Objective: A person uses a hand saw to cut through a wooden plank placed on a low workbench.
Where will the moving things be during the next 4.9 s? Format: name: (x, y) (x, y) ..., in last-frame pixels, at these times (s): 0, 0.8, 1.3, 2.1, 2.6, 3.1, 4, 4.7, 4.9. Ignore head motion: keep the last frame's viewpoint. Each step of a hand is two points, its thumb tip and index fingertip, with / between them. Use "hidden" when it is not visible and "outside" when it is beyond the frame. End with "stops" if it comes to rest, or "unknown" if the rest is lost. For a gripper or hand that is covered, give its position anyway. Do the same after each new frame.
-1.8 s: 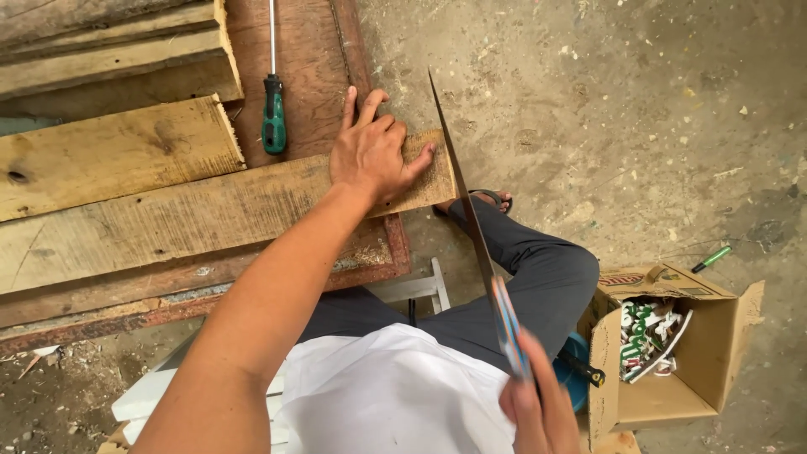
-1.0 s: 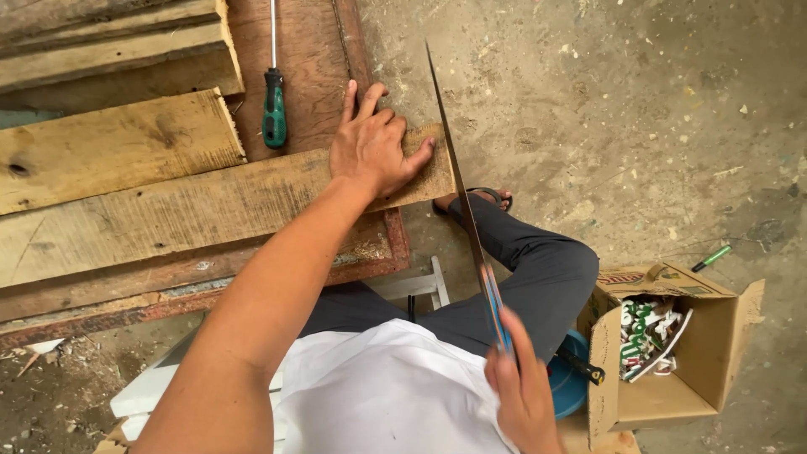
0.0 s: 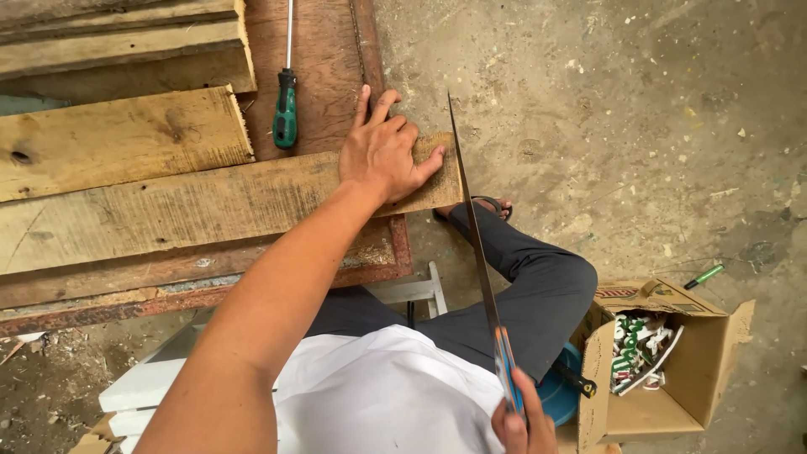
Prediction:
hand saw with blue and orange handle: (482, 265) (462, 142) (469, 199) (465, 153) (460, 148) (487, 297) (478, 254) (464, 123) (476, 239)
right hand: (514, 397)/(513, 363) (480, 249)/(483, 209) (493, 322)/(496, 286) (482, 277)/(487, 240) (468, 249)/(474, 206) (511, 431)/(522, 396) (502, 369)/(506, 332) (485, 235)/(482, 187) (508, 389)/(505, 343)

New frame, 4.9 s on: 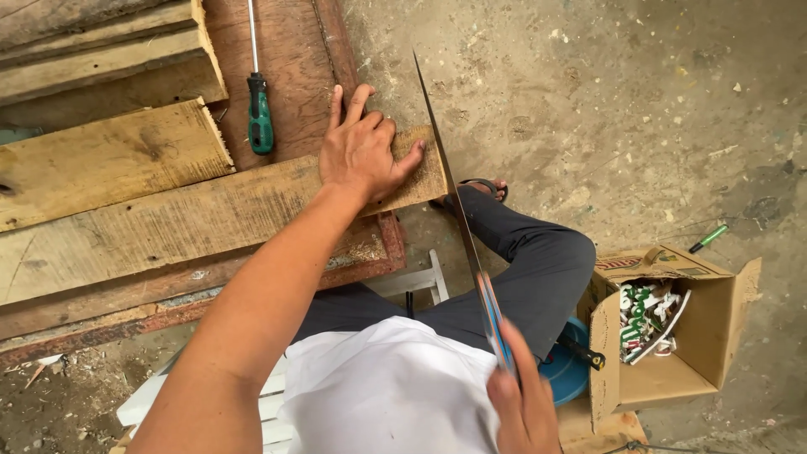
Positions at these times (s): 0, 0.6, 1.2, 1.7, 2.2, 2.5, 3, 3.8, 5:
hand saw with blue and orange handle: (464, 227) (433, 112) (442, 146) (433, 105) (471, 242) (433, 109) (471, 239) (480, 289) hidden
right hand: (506, 374)/(501, 328) (461, 216)/(457, 170) (481, 272)/(476, 227) (467, 211)/(458, 168) (516, 370)/(510, 326) (465, 221)/(461, 176) (509, 363)/(507, 319) (511, 445)/(519, 396) unknown

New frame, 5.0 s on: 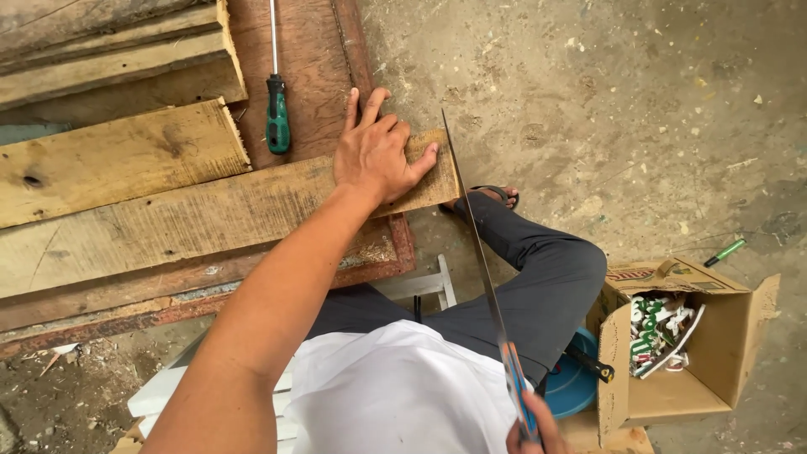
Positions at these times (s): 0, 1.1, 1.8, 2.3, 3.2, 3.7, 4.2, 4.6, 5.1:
hand saw with blue and orange handle: hidden (484, 275) (482, 275) (449, 128) (451, 151) (451, 149) (451, 143) (450, 147) (481, 271)

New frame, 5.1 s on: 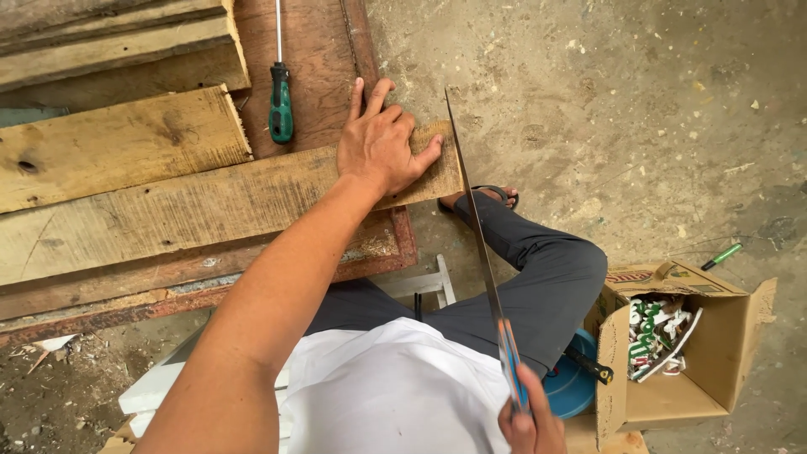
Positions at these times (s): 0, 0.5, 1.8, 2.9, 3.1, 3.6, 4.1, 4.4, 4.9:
hand saw with blue and orange handle: (484, 265) (455, 104) (463, 117) (458, 115) (481, 238) (451, 85) (492, 260) (453, 81) (463, 119)
right hand: (520, 401)/(519, 363) (479, 184)/(476, 137) (487, 240)/(479, 192) (490, 243)/(481, 197) (521, 370)/(519, 335) (478, 183)/(473, 137) (527, 381)/(532, 351) (480, 186)/(472, 149) (487, 236)/(478, 191)

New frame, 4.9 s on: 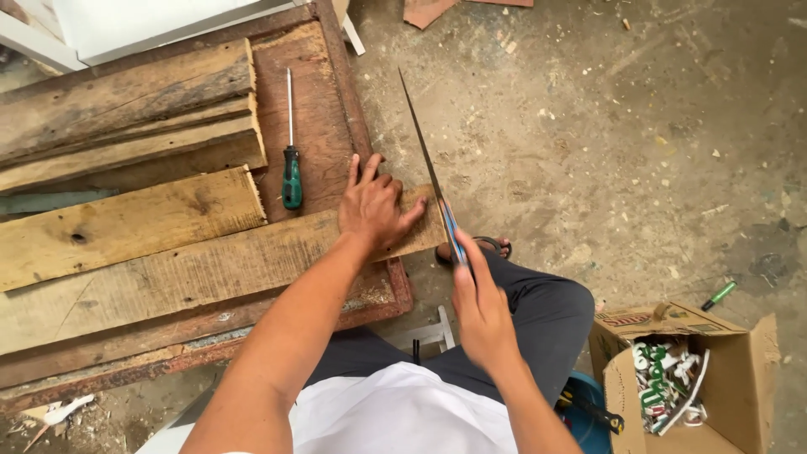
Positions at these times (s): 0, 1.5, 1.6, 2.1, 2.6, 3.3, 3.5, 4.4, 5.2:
hand saw with blue and orange handle: (434, 179) (428, 171) (431, 178) (449, 230) (441, 214) (427, 154) (426, 161) (460, 257) (423, 151)
left hand: (421, 198)/(392, 195) (420, 198)/(392, 192) (420, 198)/(392, 192) (421, 197)/(394, 192) (422, 195)/(392, 192) (421, 196)/(394, 188) (420, 203)/(401, 178) (436, 246)/(406, 173) (442, 247)/(405, 181)
right hand: (461, 273)/(452, 236) (458, 264)/(451, 228) (465, 282)/(458, 247) (488, 339)/(479, 302) (476, 334)/(473, 298) (456, 248)/(453, 215) (456, 249)/(451, 215) (493, 360)/(489, 322) (449, 236)/(448, 201)

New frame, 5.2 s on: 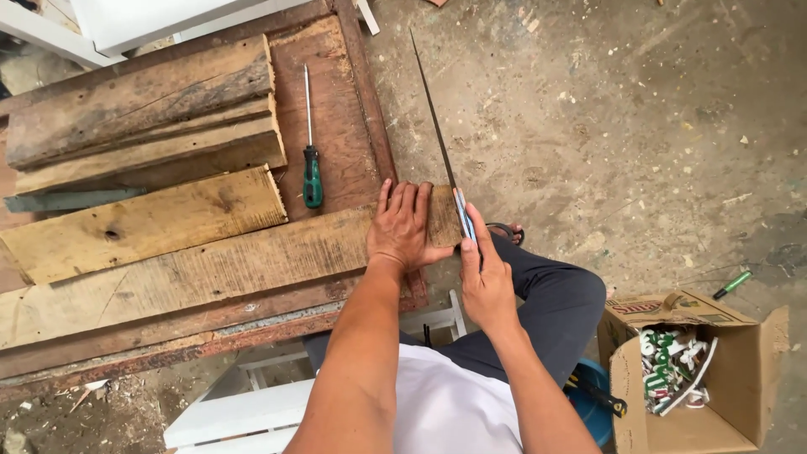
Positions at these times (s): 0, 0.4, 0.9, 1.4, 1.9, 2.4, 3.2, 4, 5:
hand saw with blue and orange handle: (446, 164) (486, 293) (467, 236) (455, 183) (481, 290) (448, 176) (490, 291) hidden (490, 294)
right hand: (470, 250)/(469, 213) (524, 403)/(521, 372) (496, 342)/(497, 307) (479, 282)/(480, 247) (512, 411)/(513, 370) (472, 254)/(471, 218) (544, 430)/(540, 378) unknown

